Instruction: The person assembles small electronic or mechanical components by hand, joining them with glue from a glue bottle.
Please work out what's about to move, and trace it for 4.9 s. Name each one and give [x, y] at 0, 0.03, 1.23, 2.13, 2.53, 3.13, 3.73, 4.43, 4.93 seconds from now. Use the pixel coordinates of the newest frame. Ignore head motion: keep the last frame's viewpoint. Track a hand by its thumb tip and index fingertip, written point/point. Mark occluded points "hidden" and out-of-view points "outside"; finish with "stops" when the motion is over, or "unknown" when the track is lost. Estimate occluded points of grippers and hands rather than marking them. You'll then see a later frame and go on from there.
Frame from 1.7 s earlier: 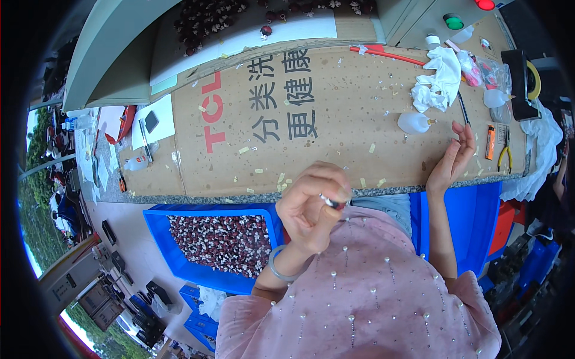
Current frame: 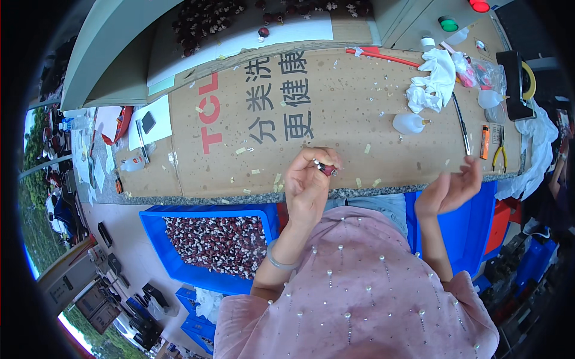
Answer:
small dark red and white figurine: [327, 169] [328, 170] [334, 176] [333, 176] [329, 171] [342, 179] [354, 171] [349, 181] [350, 190]
left hand: [324, 172]/[330, 163] [326, 174]/[330, 164] [339, 180]/[330, 170] [337, 179]/[329, 169] [334, 176]/[324, 162] [338, 179]/[330, 152] [354, 196]/[347, 155] [344, 184]/[354, 167] [351, 193]/[355, 183]
right hand: [444, 164]/[471, 152] [434, 177]/[463, 159] [344, 184]/[332, 153] [343, 183]/[331, 154] [348, 181]/[341, 150] [352, 188]/[343, 157] [352, 184]/[355, 163] [355, 193]/[360, 175] [358, 188]/[344, 169]

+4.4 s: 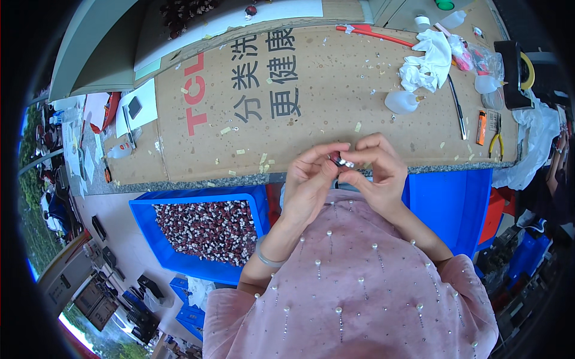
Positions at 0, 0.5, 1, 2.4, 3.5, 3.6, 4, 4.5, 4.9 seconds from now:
small dark red and white figurine: [339, 159] [340, 169] [337, 172] [331, 181] [323, 182] [322, 179] [322, 175] [321, 186] [321, 185]
left hand: [333, 162]/[344, 145] [341, 173]/[345, 162] [338, 174]/[343, 166] [328, 188]/[335, 171] [318, 187]/[331, 173] [316, 182]/[331, 171] [315, 170]/[332, 166] [314, 191]/[327, 174] [315, 192]/[328, 175]
right hand: [345, 172]/[350, 153] [348, 167]/[333, 147] [344, 173]/[331, 152] [342, 182]/[326, 166] [332, 184]/[320, 161] [330, 180]/[320, 160] [330, 173]/[320, 156] [333, 190]/[317, 161] [332, 193]/[318, 161]

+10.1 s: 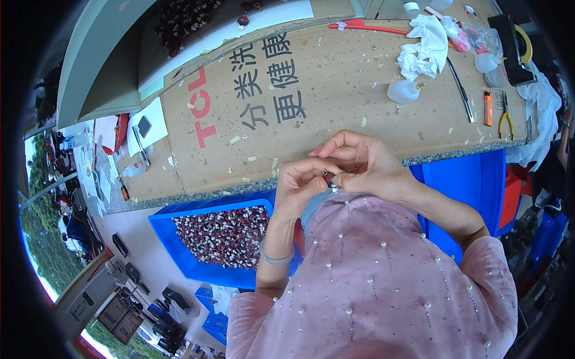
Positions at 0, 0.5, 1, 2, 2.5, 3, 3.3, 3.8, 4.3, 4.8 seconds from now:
small dark red and white figurine: [331, 180] [330, 178] [330, 177] [329, 178] [330, 178] [330, 178] [330, 178] [330, 178] [332, 171] [332, 165]
right hand: [340, 186]/[324, 158] [339, 184]/[324, 157] [337, 184]/[324, 156] [336, 184]/[323, 157] [335, 185]/[324, 158] [336, 184]/[325, 157] [337, 185]/[324, 158] [335, 185]/[325, 158] [338, 173]/[323, 145] [345, 154]/[325, 140]

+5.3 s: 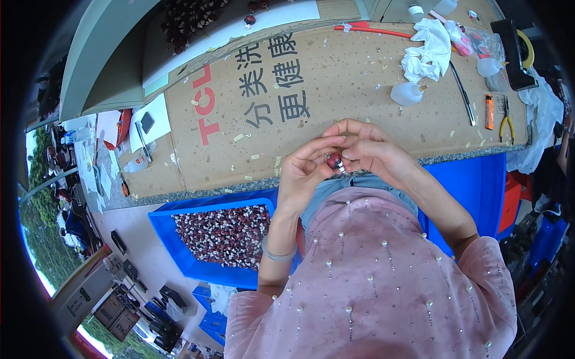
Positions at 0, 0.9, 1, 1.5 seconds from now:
left hand: [339, 167]/[339, 141] [337, 168]/[340, 154] stops
right hand: [348, 151]/[329, 138] [345, 162]/[328, 145] stops

